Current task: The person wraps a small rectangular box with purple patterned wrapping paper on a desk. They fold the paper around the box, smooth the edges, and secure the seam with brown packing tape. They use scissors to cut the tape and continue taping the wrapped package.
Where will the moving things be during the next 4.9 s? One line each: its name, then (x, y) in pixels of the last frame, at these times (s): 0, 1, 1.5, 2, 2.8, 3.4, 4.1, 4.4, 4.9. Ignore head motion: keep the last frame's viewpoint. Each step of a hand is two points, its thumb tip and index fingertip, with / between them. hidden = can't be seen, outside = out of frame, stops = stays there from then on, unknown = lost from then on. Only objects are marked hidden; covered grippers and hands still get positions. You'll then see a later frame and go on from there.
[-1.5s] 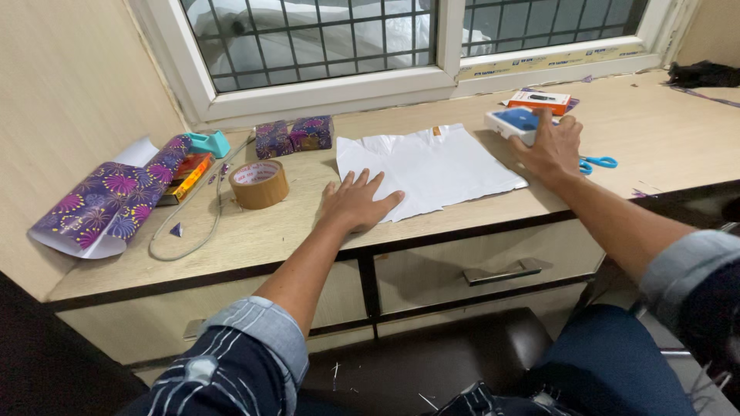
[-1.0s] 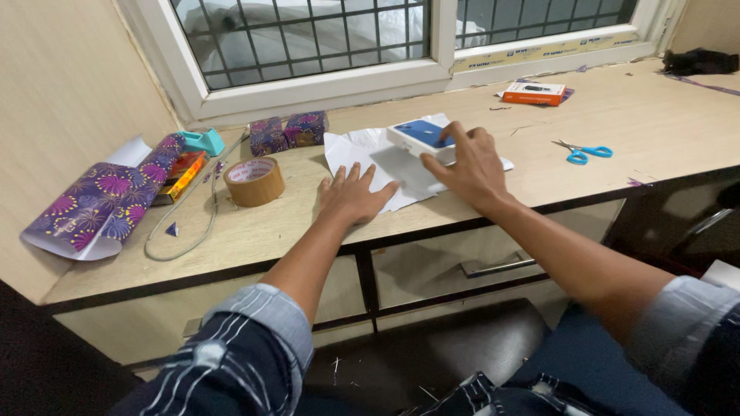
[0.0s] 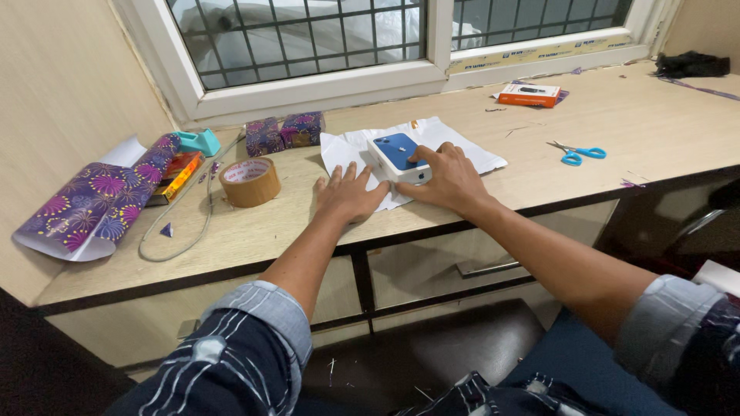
purple patterned wrapping sheet with white back: (407, 165) (406, 165) (406, 165) (401, 168) (400, 172) (415, 165) (408, 163) (404, 179) (401, 181)
left hand: (387, 187)/(369, 167) (345, 178)/(320, 168) (349, 180)/(324, 159) (347, 168)/(320, 143) (346, 168)/(344, 168) (379, 143)/(380, 148) (404, 175)/(381, 163) (399, 176)/(381, 168) (371, 183)/(394, 152)
right hand: (400, 190)/(414, 161) (421, 174)/(424, 149) (432, 178)/(427, 162) (429, 181)/(423, 169) (432, 187)/(424, 172) (427, 189)/(417, 172) (424, 192)/(414, 183) (436, 157)/(440, 146) (433, 175)/(424, 144)

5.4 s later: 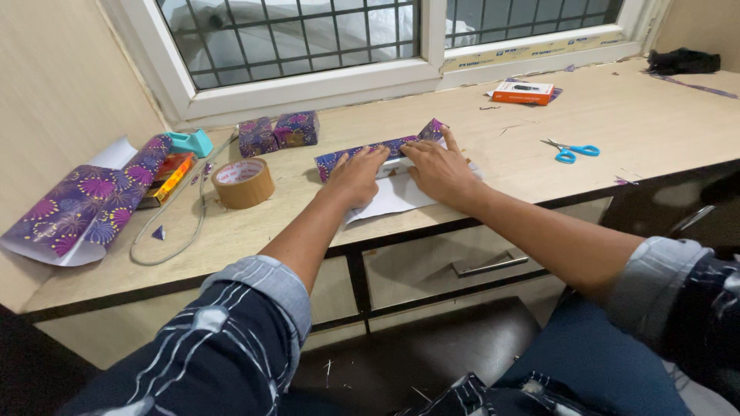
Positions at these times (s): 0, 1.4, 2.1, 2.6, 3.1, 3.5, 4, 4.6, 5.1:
right hand: (413, 170)/(407, 146) (450, 156)/(446, 135) (442, 116)/(438, 105) (399, 164)/(391, 148) (404, 174)/(400, 148) (403, 174)/(399, 150) (410, 173)/(399, 145) (503, 195)/(466, 151) (474, 193)/(454, 177)

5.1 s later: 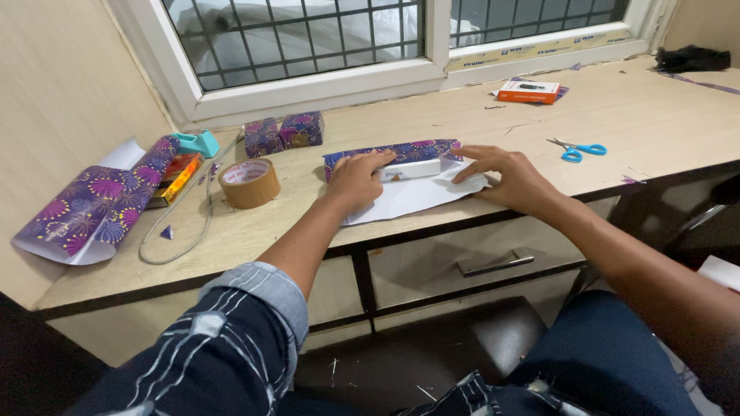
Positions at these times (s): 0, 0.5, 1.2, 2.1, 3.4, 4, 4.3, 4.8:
purple patterned wrapping sheet with white back: (405, 178) (401, 177) (405, 164) stops
left hand: (373, 175)/(394, 155) (377, 177)/(395, 154) (391, 168)/(389, 161) (395, 168)/(377, 156) (378, 175)/(368, 174) (374, 170)/(366, 150) (373, 167)/(365, 141) (373, 175)/(379, 146)
right hand: (476, 195)/(456, 180) (456, 184)/(439, 177) (444, 168)/(441, 160) (449, 156)/(450, 159) (450, 158)/(453, 155) (447, 150)/(452, 149) stops

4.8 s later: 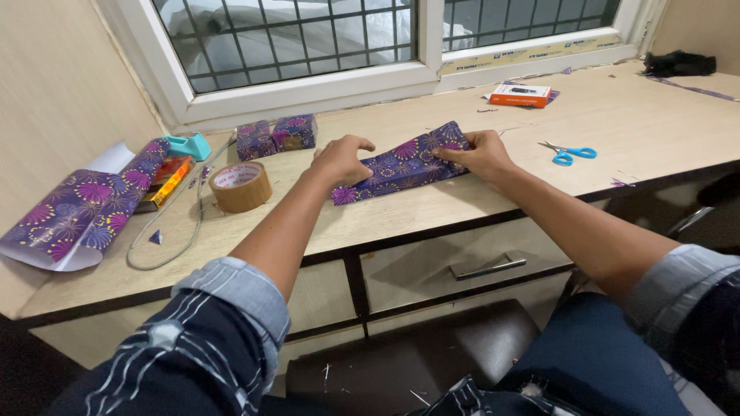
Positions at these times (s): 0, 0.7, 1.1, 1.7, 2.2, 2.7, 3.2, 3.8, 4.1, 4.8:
left hand: (365, 177)/(372, 148) (388, 167)/(384, 162) stops
right hand: (436, 153)/(441, 153) (459, 160)/(456, 137) (466, 158)/(455, 136) (479, 153)/(467, 137) (465, 157)/(468, 132) (479, 148)/(476, 139) (458, 159)/(450, 137) (457, 148)/(447, 137) (457, 137)/(450, 130) (443, 141)/(443, 129)

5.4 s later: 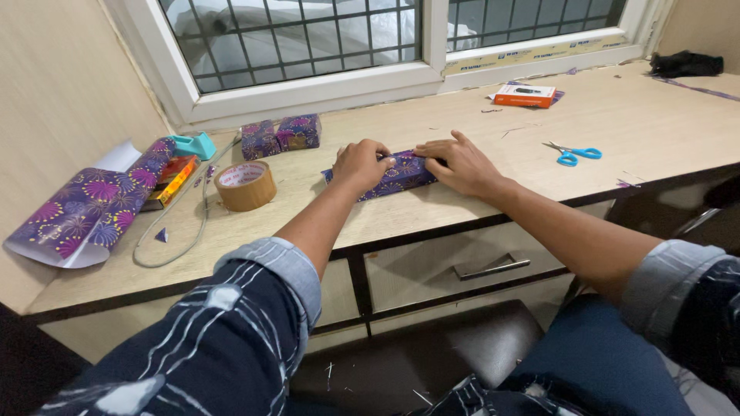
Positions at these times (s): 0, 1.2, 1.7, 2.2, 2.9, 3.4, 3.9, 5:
left hand: (393, 163)/(387, 156) (383, 163)/(378, 162) (396, 179)/(396, 178) (357, 163)/(356, 152) (393, 181)/(388, 173) (403, 178)/(397, 169) (397, 177)/(390, 170) (394, 169)/(383, 173)
right hand: (430, 163)/(419, 154) (390, 155)/(403, 160) (383, 161)/(378, 158) (383, 169)/(376, 160) (387, 156)/(388, 151) (394, 148)/(385, 146) (396, 155)/(387, 152) (396, 156)/(387, 154)

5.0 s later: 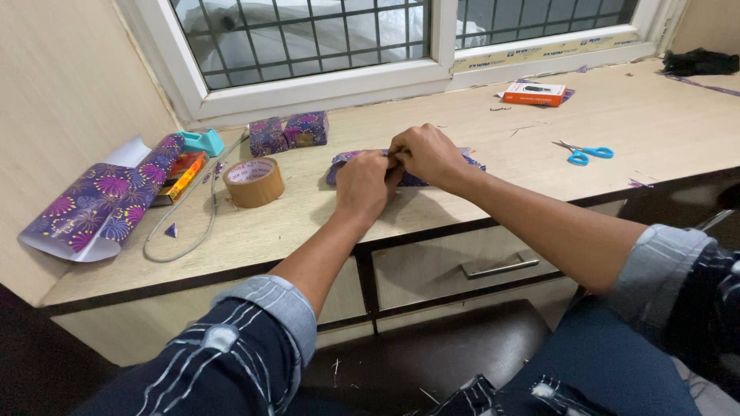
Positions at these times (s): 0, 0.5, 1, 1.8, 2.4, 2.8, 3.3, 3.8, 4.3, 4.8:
left hand: (401, 167)/(390, 172) (401, 167)/(387, 151) (404, 169)/(390, 167) (389, 173)/(390, 170) (399, 168)/(396, 164) stops
right hand: (403, 154)/(394, 152) (407, 160)/(393, 155) (411, 165)/(398, 158) (419, 171)/(410, 166) (415, 183)/(399, 151) (433, 176)/(438, 142) (450, 142)/(464, 124) (455, 143)/(464, 122) (457, 133)/(466, 120) (462, 128)/(479, 112)

